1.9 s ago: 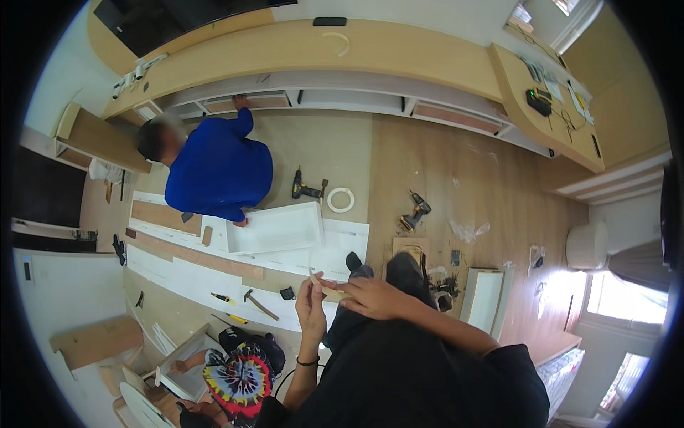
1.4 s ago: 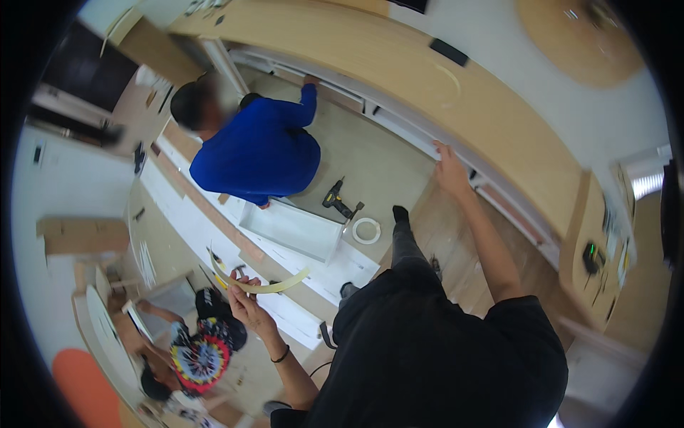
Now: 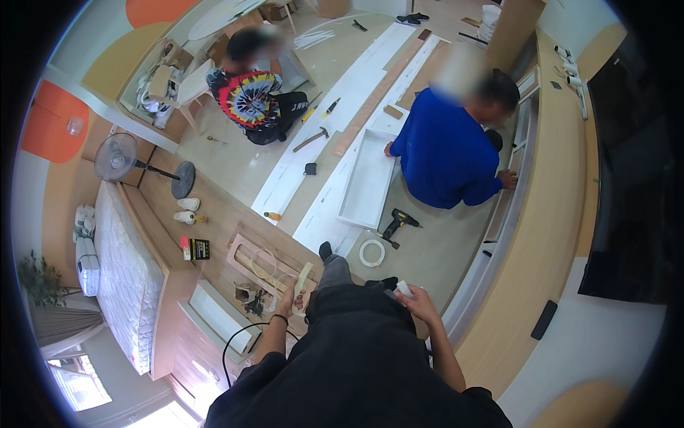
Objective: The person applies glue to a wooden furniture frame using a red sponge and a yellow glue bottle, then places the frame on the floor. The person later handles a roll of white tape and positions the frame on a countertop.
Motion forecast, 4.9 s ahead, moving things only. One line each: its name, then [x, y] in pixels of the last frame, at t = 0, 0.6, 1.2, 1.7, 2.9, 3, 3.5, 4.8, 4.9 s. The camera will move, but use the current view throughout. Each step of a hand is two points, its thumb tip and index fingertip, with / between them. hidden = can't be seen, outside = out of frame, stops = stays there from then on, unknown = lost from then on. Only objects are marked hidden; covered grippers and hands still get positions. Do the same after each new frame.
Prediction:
curved cream edge-banding strip: [301, 280] [307, 298] [249, 294] [228, 292] [259, 259] [256, 251] [255, 260] [269, 262] [269, 262]
curved cream edge-banding strip: [403, 288] [373, 298] [347, 234] [256, 162] [176, 215] [189, 226] [237, 251] [247, 257] [247, 257]
left hand: [298, 279]/[303, 292] [309, 296]/[310, 302] [252, 278]/[254, 284] [224, 295]/[231, 296] [241, 252]/[249, 257] [240, 247]/[246, 251] [249, 260]/[253, 263] [222, 233]/[230, 238] [217, 233]/[225, 238]
right hand: [394, 293]/[397, 294] [364, 307]/[374, 304] [344, 241]/[348, 230] [261, 163]/[260, 156] [168, 204]/[170, 203] [181, 217]/[184, 216] [234, 236]/[234, 235] [183, 228]/[185, 230] [183, 231]/[184, 233]

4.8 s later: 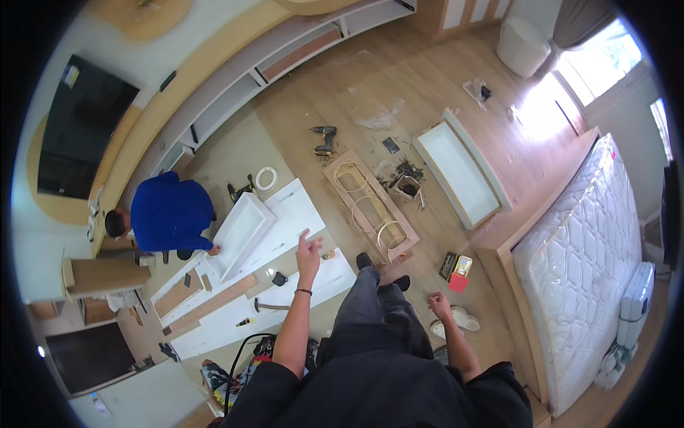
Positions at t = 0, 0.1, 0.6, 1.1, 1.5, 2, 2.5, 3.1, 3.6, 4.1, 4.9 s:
white drawer with wooden front panel: [462, 173] [462, 173] [462, 173] [462, 173] [454, 173] [452, 176] [458, 170] [491, 121] [426, 64] [289, 48] [221, 46]
left hand: [315, 241]/[308, 230] [298, 236]/[292, 225] [308, 290]/[299, 283] [339, 276]/[330, 268] [355, 304]/[351, 299] [390, 278]/[387, 274] [418, 261]/[409, 254] [446, 165]/[454, 173] [407, 88]/[424, 85] [289, 78]/[305, 70] [216, 72]/[222, 62]
right hand: [429, 299]/[431, 296] [433, 296]/[436, 292] [435, 270]/[439, 260] [469, 244]/[474, 238] [479, 181]/[486, 169] [482, 177]/[478, 170] [481, 167]/[479, 161] [530, 106]/[521, 95] [469, 21]/[452, 11] outside [209, 3]/[201, 8]

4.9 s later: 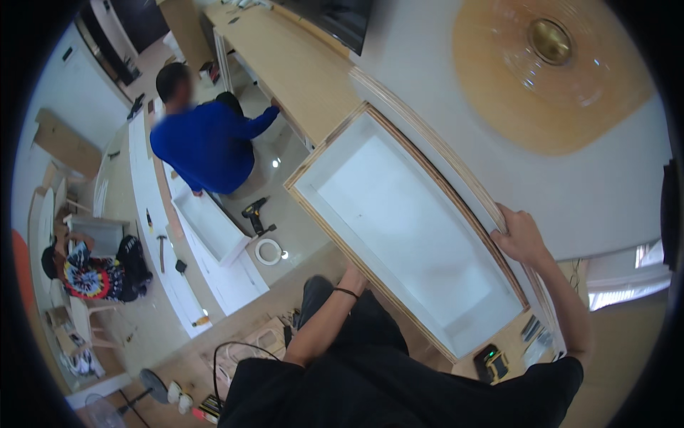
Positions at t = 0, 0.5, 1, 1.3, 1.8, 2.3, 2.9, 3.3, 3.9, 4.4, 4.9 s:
white drawer with wooden front panel: [411, 230] [433, 223] [433, 222] [435, 221] [439, 220] [430, 222] [422, 218] stops
left hand: [356, 234]/[380, 236] [378, 221]/[398, 219] [383, 221]/[402, 220] [384, 221]/[402, 217] [381, 225]/[392, 239] [376, 221]/[400, 221] [365, 226]/[364, 231] [375, 198]/[377, 193] [378, 184]/[376, 183] [356, 162]/[350, 161] [313, 200]/[304, 192]
right hand: [495, 238]/[495, 205] [507, 211]/[501, 194] [507, 213]/[502, 199] [503, 206]/[499, 194] [501, 205]/[496, 194] [497, 206]/[493, 194] [484, 203]/[483, 183] [448, 205]/[453, 194] [398, 158]/[399, 151] [387, 190]/[388, 188] [382, 201]/[384, 198]

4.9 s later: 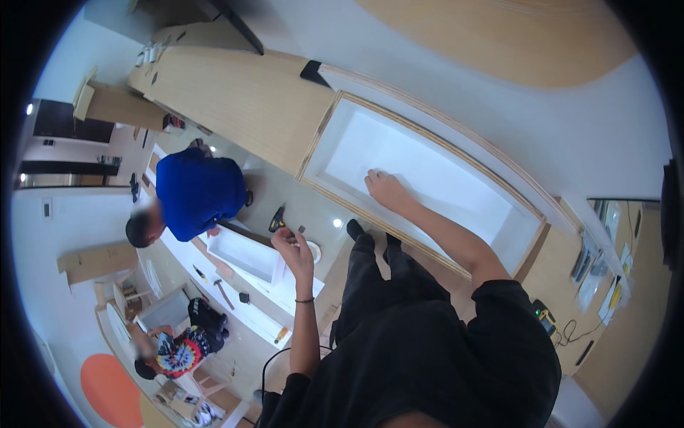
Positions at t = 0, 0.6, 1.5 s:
left hand: [297, 232]/[286, 228] [301, 83]/[318, 63] [264, 138]/[261, 108]
right hand: [372, 187]/[373, 183] [345, 271]/[351, 263] [363, 282]/[364, 280]

